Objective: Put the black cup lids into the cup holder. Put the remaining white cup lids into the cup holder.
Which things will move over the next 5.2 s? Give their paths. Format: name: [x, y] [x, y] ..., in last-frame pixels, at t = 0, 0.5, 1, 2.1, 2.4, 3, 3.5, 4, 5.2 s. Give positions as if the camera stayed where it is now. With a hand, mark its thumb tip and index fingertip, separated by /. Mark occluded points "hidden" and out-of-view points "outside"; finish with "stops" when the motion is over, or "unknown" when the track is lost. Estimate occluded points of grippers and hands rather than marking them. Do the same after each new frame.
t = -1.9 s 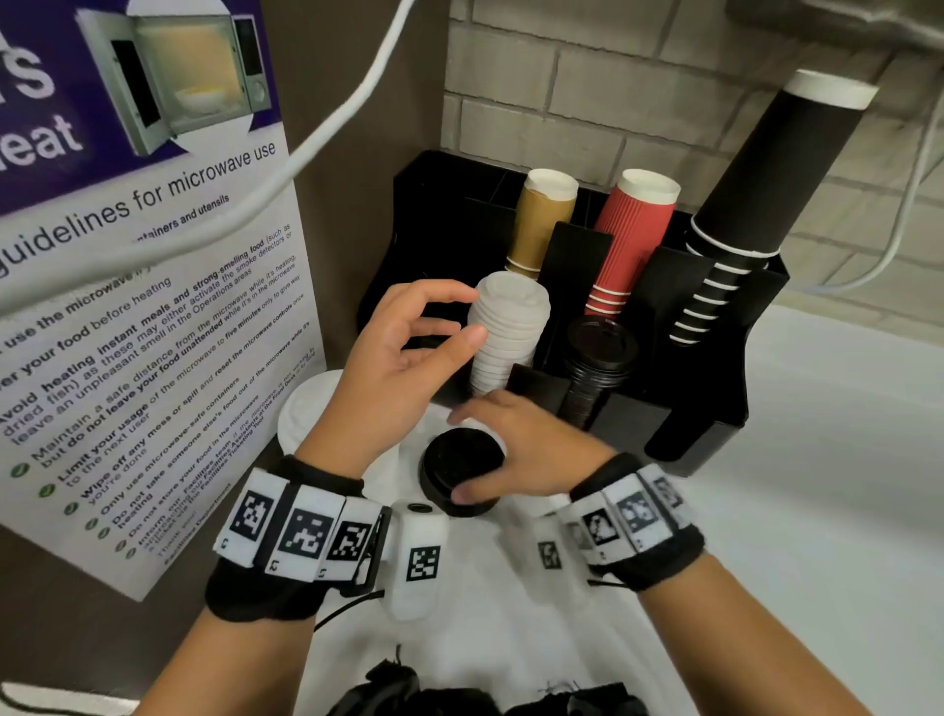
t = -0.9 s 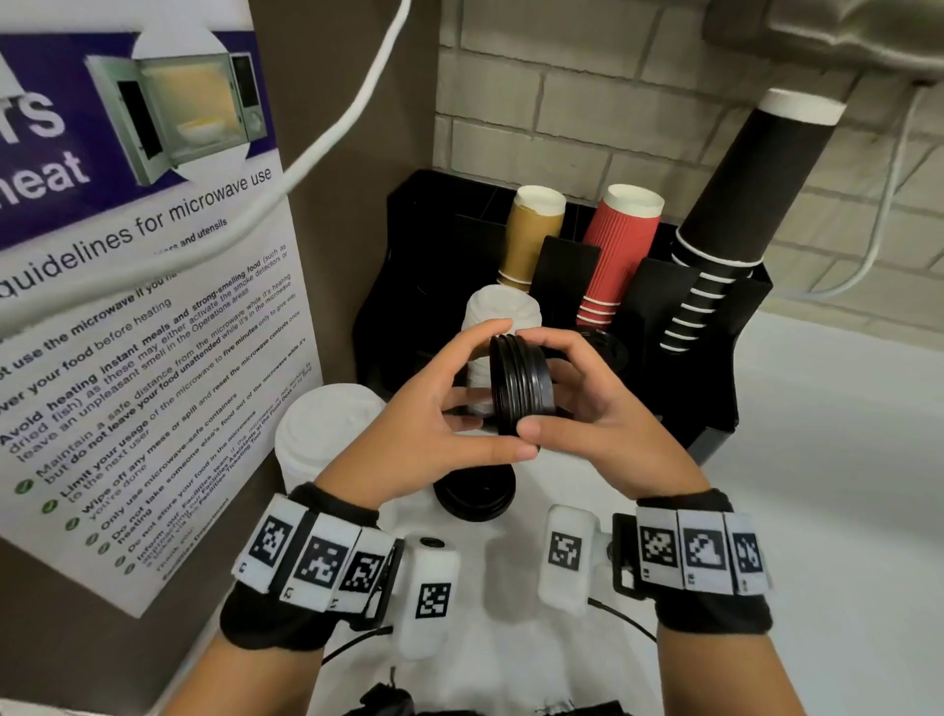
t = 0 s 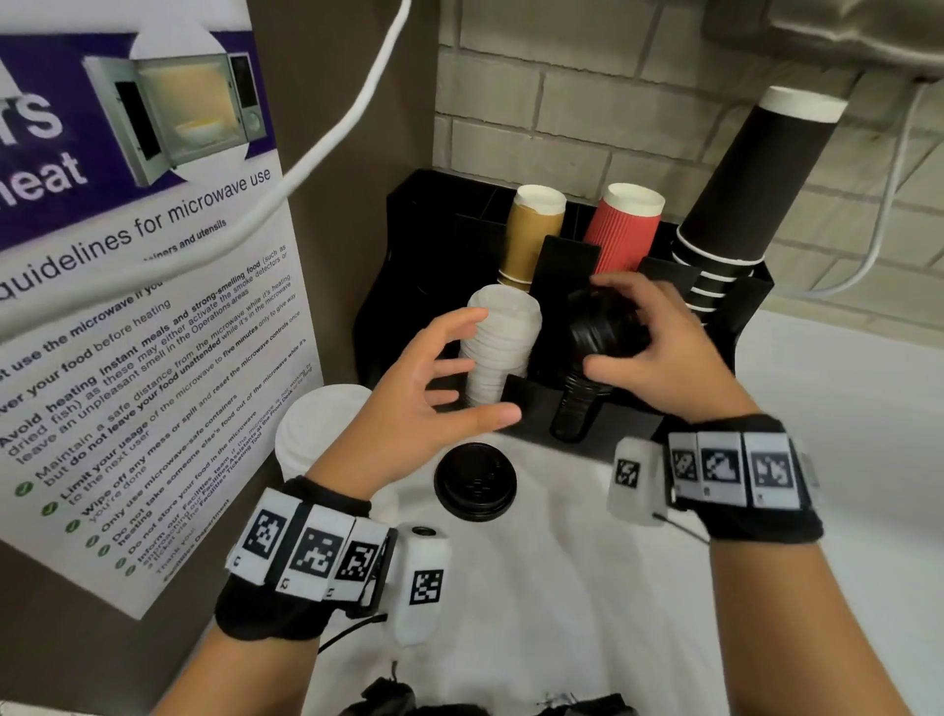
stack of black cup lids: [606, 323] [584, 339] [589, 349] [598, 346] hidden hidden hidden hidden hidden
small stack of black cup lids: [475, 481] [475, 481] [475, 481] [507, 414] [615, 319] [591, 340] stops
tall stack of white cup lids: [320, 435] [320, 435] [320, 435] [320, 435] [320, 435] [320, 435] [320, 435] [370, 456] [561, 475]
left hand: [513, 417]/[490, 306] [515, 399]/[499, 324] [516, 403]/[506, 327] [486, 366]/[490, 328] [435, 339]/[470, 330] [458, 348]/[472, 328] [445, 357]/[448, 323] [390, 470]/[414, 385] [524, 373]/[530, 373]
right hand: [583, 364]/[590, 279] [583, 385]/[566, 316] [583, 397]/[591, 343] [495, 454]/[488, 379] [595, 344]/[611, 279] [574, 363]/[569, 311] [502, 375]/[505, 321] [358, 523]/[362, 405] [538, 465]/[568, 400]

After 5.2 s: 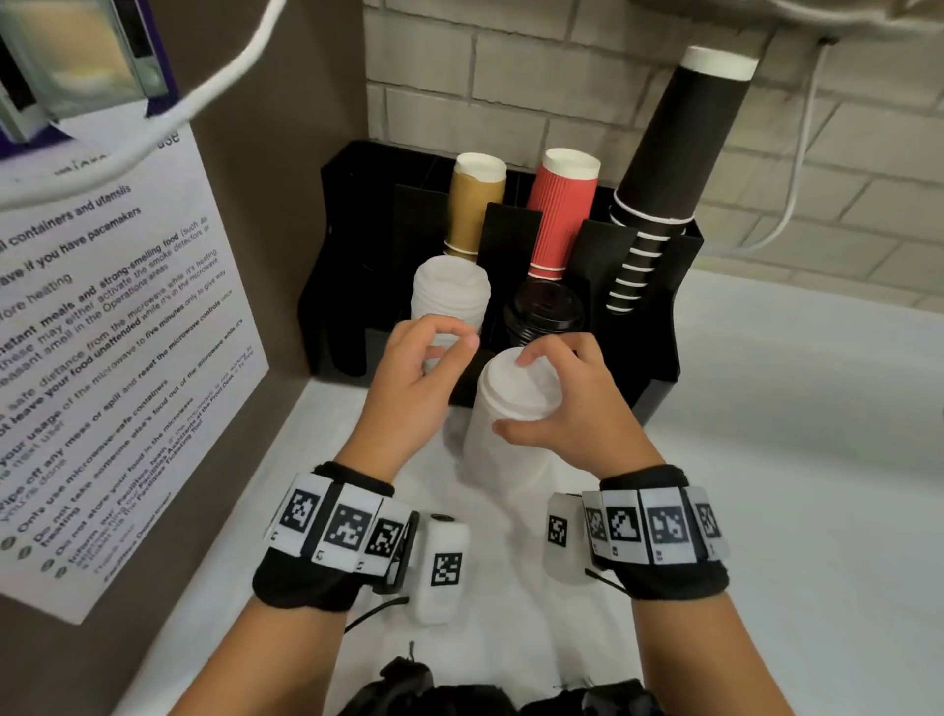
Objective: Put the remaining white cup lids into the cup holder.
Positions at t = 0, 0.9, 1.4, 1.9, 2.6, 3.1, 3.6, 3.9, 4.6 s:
tall stack of white cup lids: [510, 428] [539, 419] stops
small bunch of white cup lids: [518, 385] [578, 324] [592, 341] [589, 325] [618, 344] [608, 387] [635, 372] stops
small bunch of white cup lids: hidden hidden hidden hidden [537, 389] [537, 389] [532, 391] [522, 391] [541, 341]
left hand: [472, 338]/[477, 337] [559, 400]/[537, 284] [573, 417]/[555, 294] [564, 401]/[545, 279] [505, 328]/[490, 291] [498, 330]/[493, 299] [479, 337]/[478, 308] [475, 337]/[477, 306] [552, 416]/[514, 289]
right hand: [493, 428]/[519, 364] [548, 378]/[544, 298] [560, 397]/[567, 310] [556, 374]/[567, 293] [615, 390]/[618, 327] [609, 413]/[604, 380] [499, 429]/[541, 361] [487, 431]/[528, 366] [508, 374]/[537, 289]

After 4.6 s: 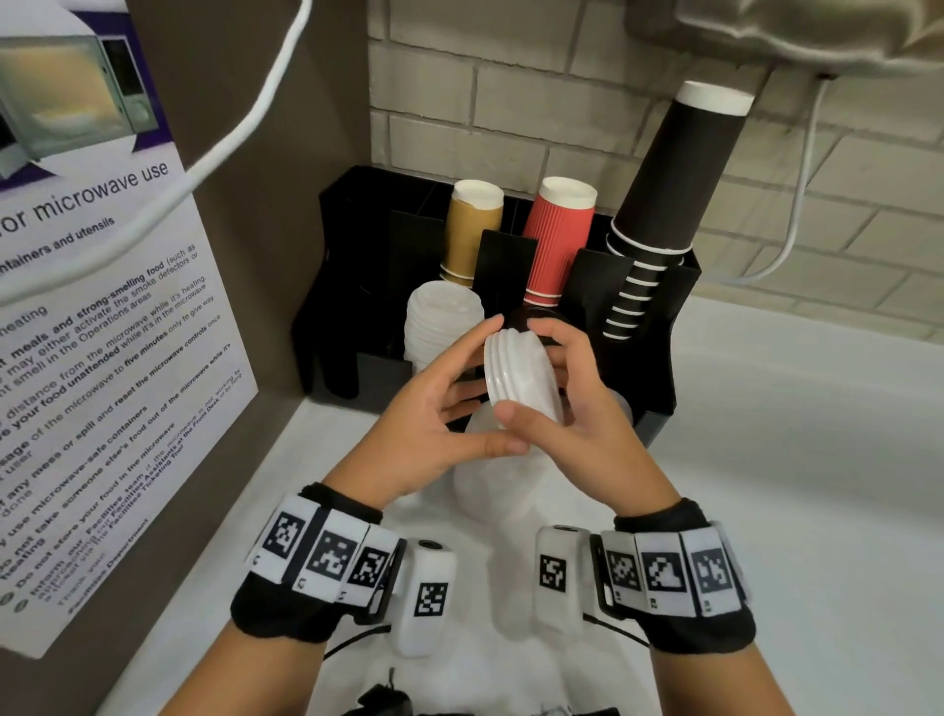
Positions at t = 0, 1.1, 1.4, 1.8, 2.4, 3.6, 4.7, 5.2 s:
small bunch of white cup lids: [521, 379] [630, 327] [612, 367] [598, 406] hidden [608, 413] [608, 413] hidden
small bunch of white cup lids: hidden [512, 432] [512, 432] [512, 432] [508, 433] [505, 394] [632, 359] [600, 390]
left hand: [535, 452]/[502, 319] [491, 371]/[480, 324] [479, 366]/[471, 333] [466, 367]/[466, 337] [454, 375]/[454, 344] [522, 457]/[489, 337] [467, 398]/[460, 357] [462, 401]/[460, 366]
right hand: [490, 408]/[525, 322] [600, 356]/[651, 291] [606, 410]/[618, 335] [591, 442]/[599, 382] [506, 439]/[540, 396] [493, 427]/[514, 340] [611, 393]/[627, 320] [601, 429]/[594, 362]

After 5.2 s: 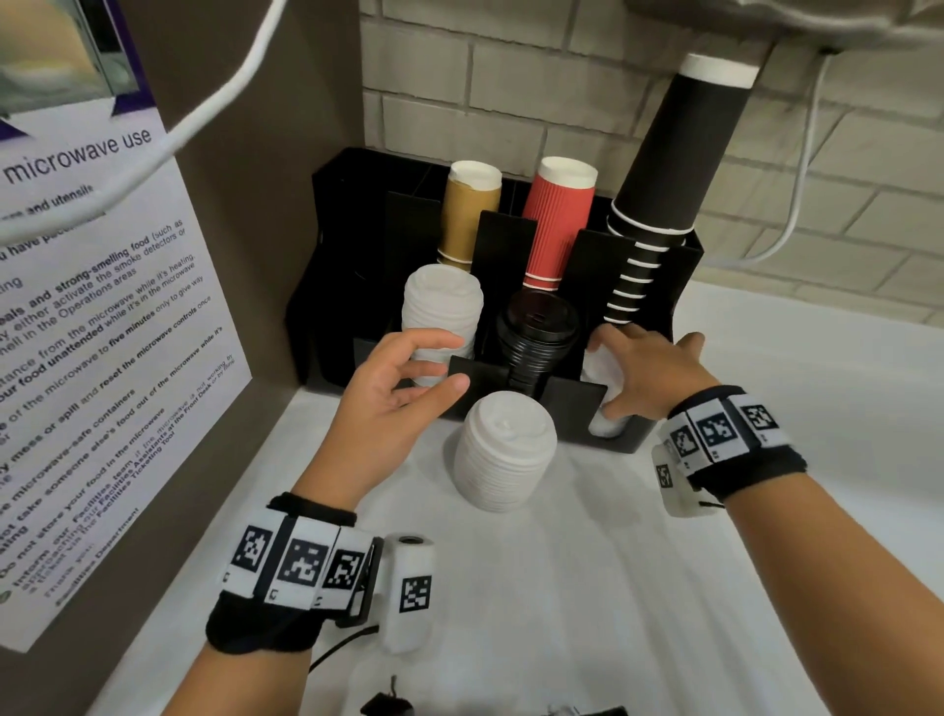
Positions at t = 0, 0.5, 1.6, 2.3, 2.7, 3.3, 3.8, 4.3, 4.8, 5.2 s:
small bunch of white cup lids: [603, 372] [601, 390] [613, 389] [613, 389] [613, 389] [613, 389] hidden hidden hidden hidden
small bunch of white cup lids: [512, 427] [512, 427] [498, 428] [509, 405] [510, 398] [634, 330] [606, 369] [601, 377] stops
left hand: [463, 383]/[461, 347] [461, 382]/[458, 347] [456, 386]/[456, 351] [519, 459]/[489, 342] [529, 467]/[499, 338] [439, 377]/[428, 333] [444, 384]/[437, 343] [442, 385]/[439, 347] stops
right hand: [603, 414]/[595, 346] [591, 423]/[594, 359] [471, 456]/[506, 400] [509, 391]/[505, 330] [490, 427]/[508, 349] [619, 365]/[620, 294] [608, 410]/[587, 342] [602, 411]/[605, 363] [601, 420]/[609, 375] [602, 428]/[608, 372]

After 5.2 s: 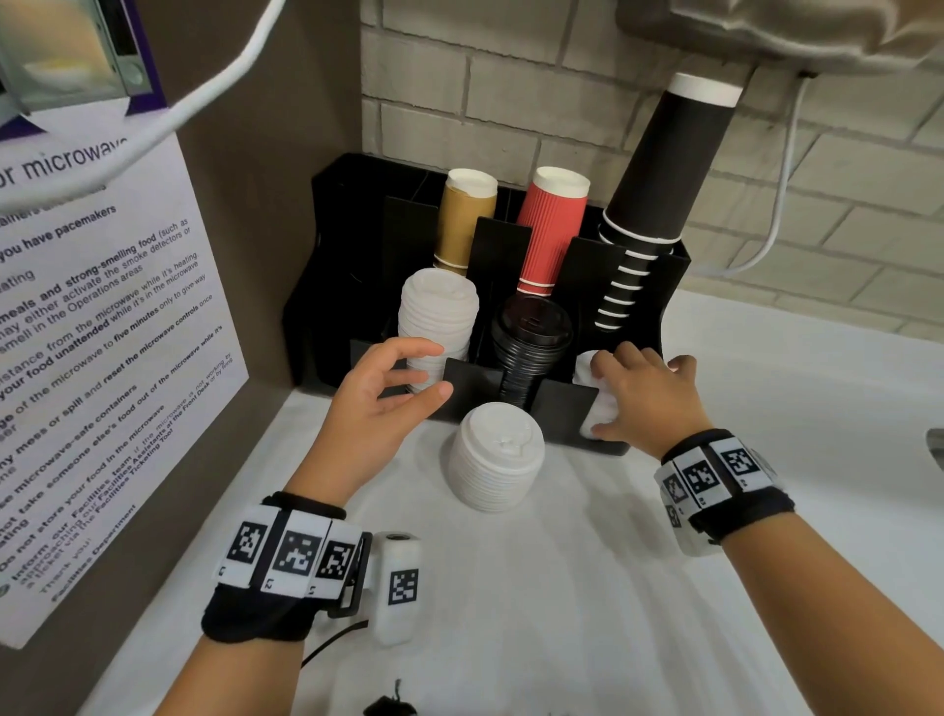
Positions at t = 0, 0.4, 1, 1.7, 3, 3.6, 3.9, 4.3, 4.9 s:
small bunch of white cup lids: [501, 437] [501, 437] [491, 433] [507, 398] [604, 360] [599, 376] [596, 378] [600, 377] [609, 373]
left hand: [444, 388]/[442, 352] [443, 388]/[442, 354] [442, 387]/[441, 353] [530, 465]/[494, 342] [452, 386]/[456, 359] [453, 383]/[459, 358] [449, 384]/[456, 360] [452, 385]/[455, 363] [444, 389]/[448, 363]
right hand: [593, 430]/[599, 375] [599, 438]/[600, 381] [468, 472]/[498, 409] [475, 419]/[508, 348] [606, 398]/[592, 332] [591, 412]/[575, 340] [586, 419]/[581, 341] [526, 402]/[540, 365] [466, 484]/[492, 421]

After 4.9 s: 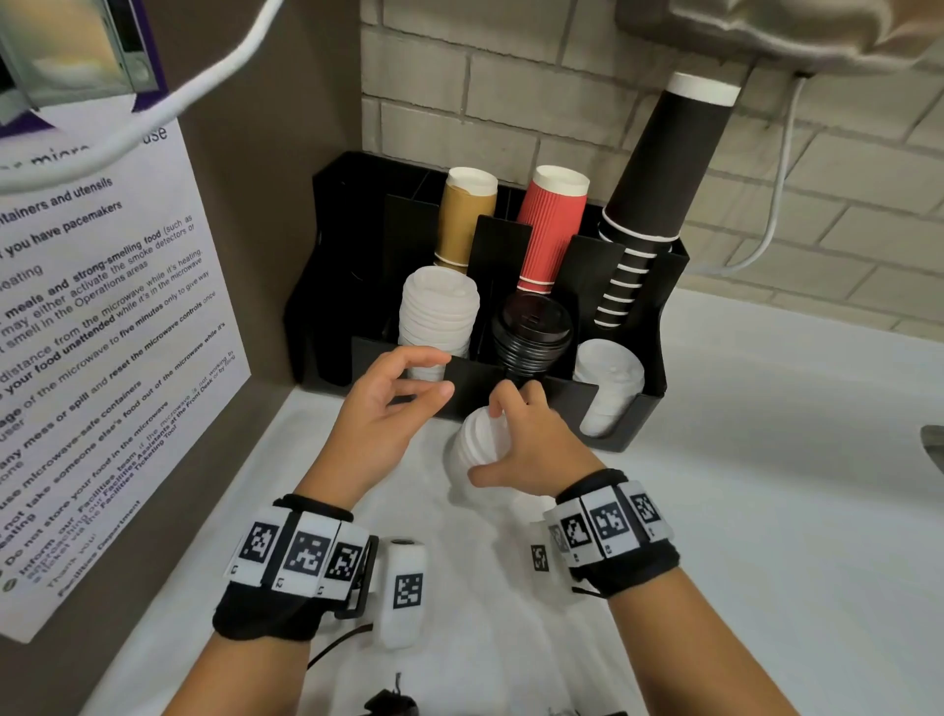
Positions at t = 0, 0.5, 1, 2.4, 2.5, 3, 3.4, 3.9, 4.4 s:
small bunch of white cup lids: [485, 438] [505, 399] [503, 402] [605, 360] [605, 360] [613, 361] stops
small bunch of white cup lids: hidden hidden hidden [499, 449] [499, 449] [482, 447] [481, 443] [499, 404] [505, 403]
left hand: [446, 385]/[450, 359] [525, 470]/[498, 341] [525, 476]/[501, 338] [467, 398]/[468, 362] [467, 398]/[468, 362] [447, 390]/[447, 360] [444, 390]/[446, 358] [515, 469]/[490, 347] [521, 477]/[502, 351]
right hand: [468, 480]/[493, 418] [483, 433]/[501, 351] [488, 441]/[497, 352] [605, 403]/[603, 360] [605, 401]/[605, 360] [465, 486]/[482, 429] [464, 481]/[481, 419] [483, 426]/[499, 345] [493, 448]/[499, 360]

